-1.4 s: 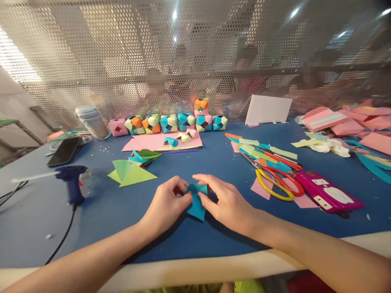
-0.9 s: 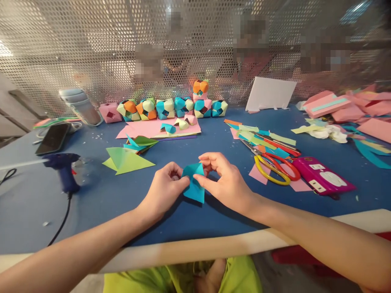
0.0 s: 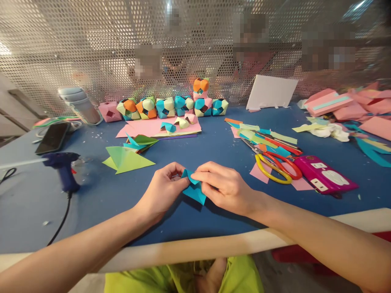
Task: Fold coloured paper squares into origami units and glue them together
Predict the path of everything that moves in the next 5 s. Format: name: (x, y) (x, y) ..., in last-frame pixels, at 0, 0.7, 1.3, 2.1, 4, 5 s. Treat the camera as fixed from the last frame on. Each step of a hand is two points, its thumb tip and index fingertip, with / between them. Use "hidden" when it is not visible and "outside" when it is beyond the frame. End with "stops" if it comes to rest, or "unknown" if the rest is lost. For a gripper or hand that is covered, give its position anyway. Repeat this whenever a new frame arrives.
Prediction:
blue origami paper: (194, 188) (200, 195) (199, 191) (200, 195) (201, 189) (199, 189)
left hand: (191, 180)/(187, 178) (198, 180)/(200, 183) (197, 176)/(198, 181) (198, 180)/(197, 187) unknown
right hand: (204, 180)/(192, 182) (198, 173)/(197, 178) (201, 171)/(200, 177) (197, 170)/(199, 178) (199, 173)/(195, 174) (201, 171)/(202, 174)

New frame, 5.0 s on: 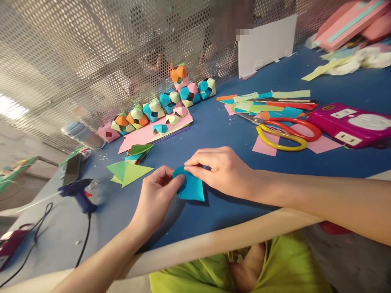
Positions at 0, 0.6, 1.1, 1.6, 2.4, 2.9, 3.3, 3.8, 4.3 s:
blue origami paper: (190, 186) (185, 181) (190, 185) (195, 183) (194, 183) (196, 184) (192, 182) (197, 182) (195, 179)
left hand: (184, 174)/(178, 183) (180, 171)/(175, 178) (185, 175)/(183, 181) (188, 176)/(187, 175) (185, 175)/(189, 174) (187, 174)/(188, 172) (179, 169)/(182, 171) (187, 174)/(185, 174) (186, 172)/(184, 175)
right hand: (187, 167)/(190, 170) (194, 174)/(186, 180) (179, 166)/(188, 173) (186, 172)/(188, 175) (188, 170)/(191, 174) (189, 171)/(193, 177) (188, 169)/(188, 173) (191, 172)/(191, 177) (191, 166)/(191, 175)

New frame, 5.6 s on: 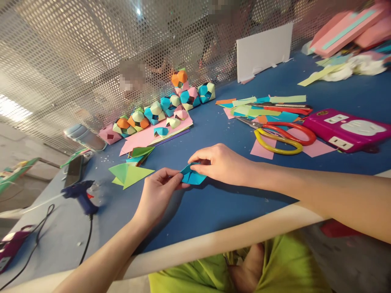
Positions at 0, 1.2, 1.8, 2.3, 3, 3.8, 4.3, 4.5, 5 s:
blue origami paper: (192, 175) (185, 174) (185, 182) (187, 178) (187, 179) (188, 179) (188, 179) (188, 178) (189, 180)
left hand: (186, 173)/(184, 177) (192, 174)/(186, 172) (192, 173)/(185, 179) (189, 173)/(184, 179) (183, 173)/(189, 170) (184, 170)/(186, 172) (181, 169)/(185, 165) (178, 170)/(184, 164) (181, 170)/(182, 172)
right hand: (192, 167)/(188, 169) (190, 167)/(188, 167) (188, 168)/(189, 175) (182, 155)/(187, 170) (186, 171)/(188, 173) (187, 172)/(187, 174) (188, 168)/(188, 173) stops

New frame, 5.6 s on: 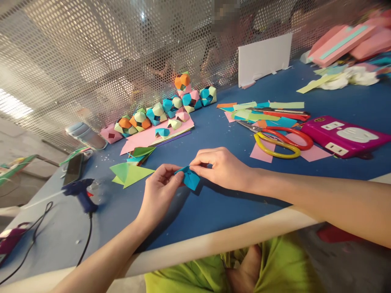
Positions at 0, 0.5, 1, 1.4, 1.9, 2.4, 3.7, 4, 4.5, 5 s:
blue origami paper: (190, 178) (190, 179) (183, 172) (184, 172) (187, 178) (188, 176) (189, 181) (189, 185) (189, 185) (189, 181)
left hand: (184, 172)/(184, 172) (187, 174)/(187, 178) (181, 168)/(182, 170) (186, 172)/(186, 170) (187, 173)/(186, 174) (183, 169)/(190, 168) (183, 170)/(185, 175) (180, 172)/(182, 180) (182, 172)/(184, 180) (184, 171)/(186, 178)
right hand: (192, 167)/(193, 174) (192, 168)/(193, 175) (187, 174)/(194, 178) (191, 168)/(195, 174) stops

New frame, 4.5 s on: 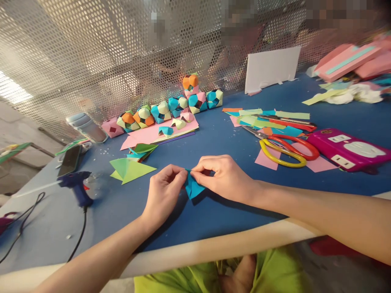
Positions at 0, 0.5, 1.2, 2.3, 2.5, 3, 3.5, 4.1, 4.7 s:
blue origami paper: (193, 186) (193, 182) (193, 183) (195, 185) (193, 186) (190, 179) (196, 181) (190, 174) (189, 180)
left hand: (186, 172)/(187, 180) (188, 170)/(189, 178) (187, 173)/(189, 177) (191, 173)/(190, 175) (189, 172)/(190, 178) (182, 171)/(182, 173) (190, 177)/(182, 180) (188, 176)/(183, 175) (193, 178)/(185, 179)
right hand: (194, 173)/(196, 182) (195, 170)/(196, 179) (194, 170)/(196, 180) (194, 173)/(196, 180) (194, 173)/(195, 181) (192, 170)/(190, 174) (194, 172)/(193, 177) (196, 173)/(198, 178) (194, 175)/(195, 180)

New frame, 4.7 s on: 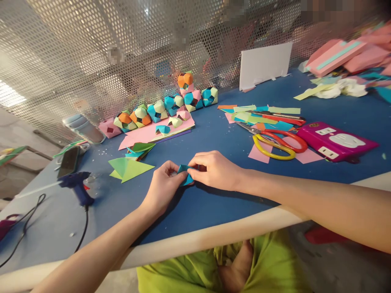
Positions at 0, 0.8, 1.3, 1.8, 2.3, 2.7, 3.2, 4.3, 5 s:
left hand: (190, 173)/(182, 175) (189, 171)/(187, 183) (186, 169)/(183, 174) (184, 169)/(180, 172) (183, 168)/(179, 170) (184, 168)/(180, 170) (184, 169)/(178, 172) (185, 169)/(180, 173) (186, 167)/(185, 172)
right hand: (191, 170)/(192, 175) (192, 169)/(195, 175) (187, 160)/(195, 172) (193, 167)/(194, 174) (191, 167)/(193, 172) (191, 167)/(199, 171) (190, 168)/(197, 173) (188, 166)/(194, 168) (192, 167)/(193, 171)

